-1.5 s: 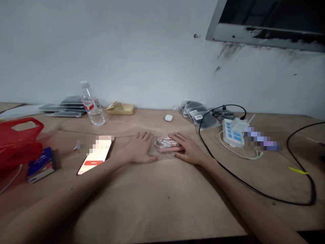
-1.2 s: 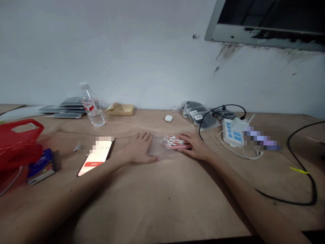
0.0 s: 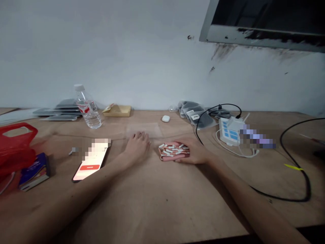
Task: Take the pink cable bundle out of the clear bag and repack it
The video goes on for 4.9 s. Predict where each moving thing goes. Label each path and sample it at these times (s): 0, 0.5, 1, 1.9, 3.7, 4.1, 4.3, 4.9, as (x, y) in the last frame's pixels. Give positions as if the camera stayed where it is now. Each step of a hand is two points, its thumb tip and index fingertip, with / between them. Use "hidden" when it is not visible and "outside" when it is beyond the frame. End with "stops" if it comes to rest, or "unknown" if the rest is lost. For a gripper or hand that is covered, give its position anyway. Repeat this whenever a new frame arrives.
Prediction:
pink and white cable bundle (jump rope): (174, 151) (153, 158) (155, 157) (153, 156) (160, 147) (157, 144) (155, 147) (155, 145)
left hand: (149, 142)/(147, 137) (163, 163)/(157, 146) (158, 168)/(158, 151) (161, 168)/(156, 150) unknown
right hand: (175, 160)/(171, 143) (153, 162)/(148, 150) (164, 150)/(158, 141) (160, 159)/(159, 140) (164, 120)/(145, 120) (162, 116)/(145, 118) (157, 121)/(141, 123) (160, 115)/(143, 119)

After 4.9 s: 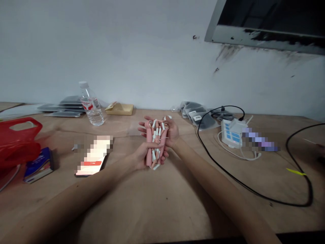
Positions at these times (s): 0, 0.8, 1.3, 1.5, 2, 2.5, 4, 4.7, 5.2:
pink and white cable bundle (jump rope): (156, 144) (156, 146) (156, 146) (157, 146) (154, 143) (157, 153) (158, 154) (157, 153) (165, 152)
left hand: (163, 145)/(166, 148) (164, 151)/(169, 152) (163, 151)/(169, 154) (165, 151)/(169, 153) (155, 151)/(150, 145) (165, 161)/(160, 146) (158, 163)/(157, 146) (154, 157)/(154, 141) (143, 137)/(140, 132)
right hand: (163, 114)/(146, 118) (162, 135)/(154, 141) (166, 125)/(149, 136) (164, 119)/(144, 128) (169, 127)/(158, 127) (163, 157)/(159, 140) (167, 156)/(163, 139) (160, 158)/(154, 143) (172, 159)/(165, 146)

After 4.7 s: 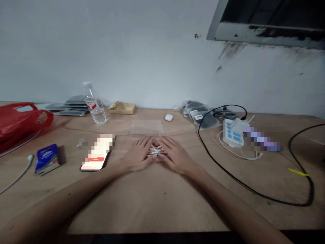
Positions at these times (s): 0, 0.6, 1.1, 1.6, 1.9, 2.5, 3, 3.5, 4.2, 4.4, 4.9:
pink and white cable bundle (jump rope): (157, 150) (165, 150) (169, 151) (175, 141) (176, 139) (172, 147) (168, 147) (156, 146) (160, 147) (157, 146) (153, 146)
clear plastic bag: (148, 127) (143, 130) (143, 135) (147, 143) (147, 142) (147, 143) (149, 146) stops
left hand: (154, 155)/(155, 140) (144, 135)/(141, 131) (148, 140)/(144, 127) (154, 154)/(149, 130) (154, 151)/(149, 130) (154, 154)/(150, 130) (155, 155)/(150, 136) (155, 155)/(150, 137) (155, 155)/(150, 136) (154, 155)/(150, 136) (157, 156)/(151, 138)
right hand: (159, 155)/(154, 141) (171, 157)/(165, 144) (169, 160)/(166, 144) (172, 148)/(173, 134) (173, 146)/(174, 133) (170, 153)/(166, 140) (179, 137)/(173, 133) (168, 138)/(164, 133) (171, 154)/(167, 137) (168, 151)/(165, 136) (165, 152)/(161, 139)

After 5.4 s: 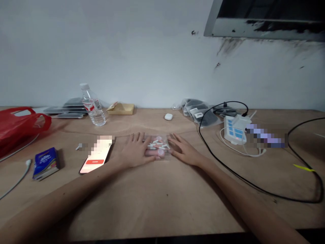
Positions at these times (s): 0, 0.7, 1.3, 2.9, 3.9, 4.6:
clear plastic bag: (150, 148) (151, 149) (152, 143) (158, 146) (160, 148) (160, 147)
left hand: (158, 157)/(153, 138) (159, 158)/(154, 139) (158, 152)/(152, 137) (150, 146)/(148, 134) (151, 148)/(149, 138) (149, 149)/(146, 140)
right hand: (169, 151)/(166, 138) (170, 149)/(165, 142) (175, 140)/(167, 135) (171, 147)/(165, 136) (172, 150)/(168, 134) (171, 151)/(167, 136)

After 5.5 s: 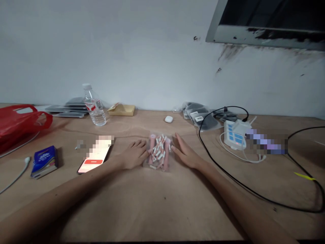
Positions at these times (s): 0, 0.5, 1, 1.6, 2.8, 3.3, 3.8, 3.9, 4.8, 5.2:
pink and white cable bundle (jump rope): (159, 151) (152, 149) (152, 149) (149, 151) (166, 150) (163, 150) (167, 147) (167, 147) (172, 144) (179, 144)
clear plastic bag: (158, 152) (151, 149) (151, 149) (148, 151) (152, 151) (150, 150) (150, 150) (150, 150) (149, 146) (140, 136)
left hand: (151, 151)/(151, 150) (146, 145)/(144, 146) (157, 162)/(157, 142) (159, 162)/(156, 141) (159, 164)/(157, 141) (157, 163)/(156, 140) (156, 162)/(155, 140) (156, 162)/(155, 139) (157, 159)/(155, 139) (147, 144)/(145, 144)
right hand: (171, 147)/(174, 132) (168, 148)/(167, 142) (168, 152)/(164, 140) (170, 152)/(165, 146) (182, 149)/(179, 147) (168, 158)/(165, 139) (172, 155)/(167, 140) (170, 156)/(165, 140) (171, 152)/(168, 139) (178, 148)/(177, 139)

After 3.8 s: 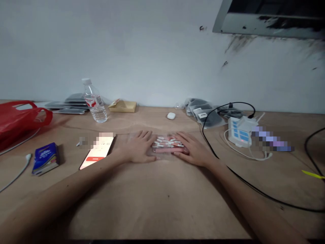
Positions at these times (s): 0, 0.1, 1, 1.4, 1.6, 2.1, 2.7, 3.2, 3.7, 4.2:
pink and white cable bundle (jump rope): (170, 144) (170, 145) (175, 142) (182, 141) (181, 144) (161, 150) (159, 148) stops
clear plastic bag: (153, 147) (153, 147) (151, 144) (142, 133) (145, 130) (152, 127) stops
left hand: (159, 159)/(158, 137) (159, 160)/(158, 136) (159, 157)/(157, 136) (149, 141)/(148, 141) (143, 144)/(152, 136) (166, 146)/(168, 137) (156, 156)/(148, 136) (156, 158)/(145, 134) (156, 158)/(149, 138) (156, 157)/(147, 137)
right hand: (175, 153)/(170, 137) (173, 154)/(168, 137) (173, 149)/(170, 136) (181, 145)/(180, 136) (184, 151)/(180, 138) (162, 156)/(160, 142) (167, 153)/(168, 138) (172, 156)/(169, 136) stops

